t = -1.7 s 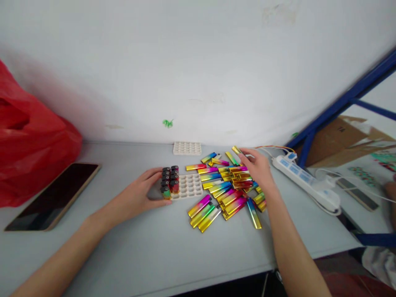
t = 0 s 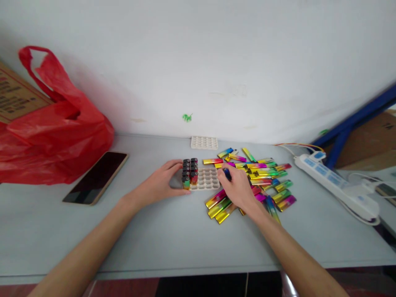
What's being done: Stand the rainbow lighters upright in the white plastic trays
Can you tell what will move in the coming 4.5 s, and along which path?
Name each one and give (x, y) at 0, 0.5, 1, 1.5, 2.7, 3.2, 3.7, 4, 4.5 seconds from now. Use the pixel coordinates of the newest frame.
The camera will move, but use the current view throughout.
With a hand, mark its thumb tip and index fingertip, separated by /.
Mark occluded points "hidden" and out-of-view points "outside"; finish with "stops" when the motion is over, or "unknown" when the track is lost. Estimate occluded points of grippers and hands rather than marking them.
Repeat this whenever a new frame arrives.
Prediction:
blue and gold lighter: (227, 174) (216, 171) (200, 182) (196, 183) (194, 183) (194, 183) (194, 183) (191, 183) (190, 184)
blue and gold lighter: hidden hidden hidden hidden (225, 176) (226, 178) (235, 164) (233, 162) (230, 170)
right hand: (217, 170)/(218, 177) (213, 171)/(212, 173) (203, 183)/(199, 180) (196, 186)/(196, 183) (230, 164)/(226, 161) (231, 172)/(229, 170) (234, 155)/(234, 162) (226, 158)/(224, 166) (222, 167)/(229, 180)

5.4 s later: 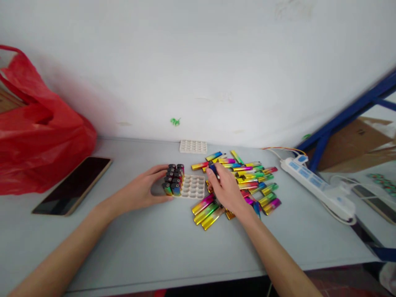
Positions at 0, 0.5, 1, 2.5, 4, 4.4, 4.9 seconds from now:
blue and gold lighter: (213, 171) (196, 174) (188, 174) (187, 172) (189, 173) (190, 171) (190, 170)
red and gold lighter: (200, 166) (200, 166) hidden (221, 167) (200, 182) (193, 179) (188, 177)
left hand: (173, 197)/(174, 178) (180, 199)/(175, 175) (179, 201)/(176, 176) (176, 198)/(174, 177) (179, 203)/(177, 176) (179, 199)/(176, 175) (178, 198)/(175, 175)
right hand: (206, 170)/(207, 176) (196, 175)/(197, 179) (197, 175)/(192, 172) (213, 164)/(215, 175) (196, 179)/(203, 187) (189, 179)/(193, 180) (211, 184)/(212, 187)

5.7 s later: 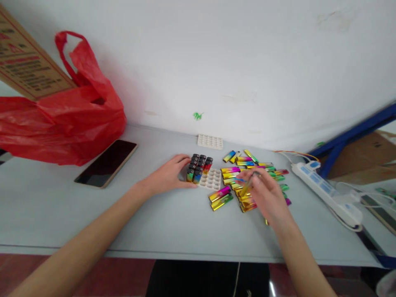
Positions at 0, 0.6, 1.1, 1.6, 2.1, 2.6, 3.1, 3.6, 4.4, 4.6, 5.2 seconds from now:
silver and gold lighter: (248, 185) (231, 163) (226, 169) (218, 170) (210, 170) (206, 169) (202, 169) (201, 170) (203, 170) stops
silver and gold lighter: hidden hidden hidden hidden hidden (237, 156) (237, 156) (237, 151) (233, 162) (230, 163) (231, 165)
right hand: (251, 177)/(246, 175) (227, 151)/(234, 172) (225, 155)/(228, 176) unknown

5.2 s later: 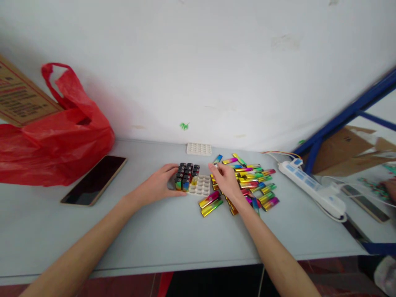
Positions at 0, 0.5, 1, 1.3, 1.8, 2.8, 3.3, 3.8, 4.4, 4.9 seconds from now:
silver and gold lighter: (216, 171) (213, 170) (198, 182) (198, 184) (194, 181) stops
blue and gold lighter: hidden hidden (227, 167) (227, 167) (231, 166) (221, 169) (214, 171) (211, 175) (209, 176) (199, 180)
right hand: (209, 164)/(218, 176) (206, 167)/(212, 178) (196, 183)/(198, 187) (195, 187)/(196, 185) (225, 163)/(224, 166) (217, 159)/(218, 171) (208, 161)/(212, 179) (209, 165)/(212, 187) (208, 166)/(209, 186) (199, 180)/(198, 178)

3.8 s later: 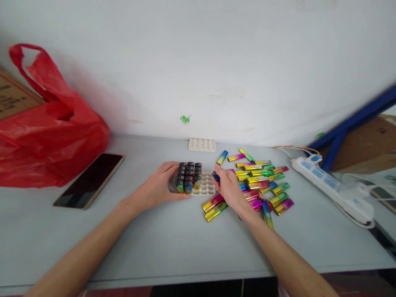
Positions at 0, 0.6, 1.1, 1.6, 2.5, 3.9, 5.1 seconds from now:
blue and gold lighter: (217, 177) (214, 178) (202, 184) (195, 191) (196, 189) (197, 188) (190, 192)
magenta and gold lighter: (236, 157) (236, 157) (236, 157) (236, 157) (233, 161) hidden (211, 175)
right hand: (214, 164)/(217, 188) (213, 165)/(214, 188) (202, 182)/(201, 180) (197, 193)/(197, 189) (234, 167)/(228, 159) unknown

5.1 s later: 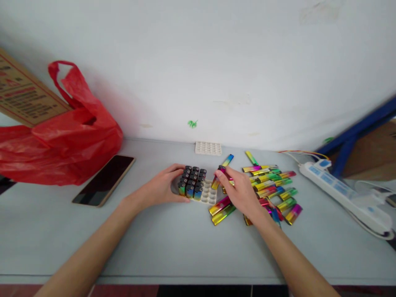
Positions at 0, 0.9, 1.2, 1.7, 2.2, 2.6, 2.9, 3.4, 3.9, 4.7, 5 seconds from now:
white plastic tray: (199, 191) (200, 191) (199, 190) (194, 186) (194, 184) (195, 185) (198, 186) stops
blue and gold lighter: (190, 192) (191, 191) (189, 189) (185, 185) (184, 186) (186, 186) (190, 187) stops
blue and gold lighter: (203, 172) (204, 171) (203, 170) (198, 166) (197, 166) (198, 166) (201, 167) stops
silver and gold lighter: (199, 184) (200, 183) (199, 182) (194, 177) (193, 178) (195, 178) (199, 179) stops
blue and gold lighter: (198, 194) (199, 194) (197, 191) (193, 187) (192, 187) (194, 188) (198, 189) stops
magenta and gold lighter: (218, 177) (210, 179) (207, 178) (204, 174) (205, 172) (206, 172) stops
magenta and gold lighter: (220, 205) (220, 205) (220, 205) (224, 193) (232, 174) (229, 175) (230, 176) (230, 180) (229, 179) (212, 177) (210, 178)
green and gold lighter: (223, 214) (223, 214) (223, 214) (219, 197) (224, 188) stops
left hand: (191, 203)/(192, 176) (192, 202)/(191, 177) (190, 201)/(189, 176) (187, 196)/(184, 175) (187, 195)/(183, 176) (188, 197)/(186, 176) (191, 197)/(189, 176) stops
right hand: (216, 172)/(222, 184) (220, 190)/(222, 191) (223, 219)/(217, 206) (221, 198)/(218, 195) (224, 172)/(220, 168) (226, 166)/(225, 180) (224, 165)/(226, 179) (226, 167)/(230, 187) (226, 163)/(226, 184) (214, 175)/(214, 176) (208, 181)/(213, 182)

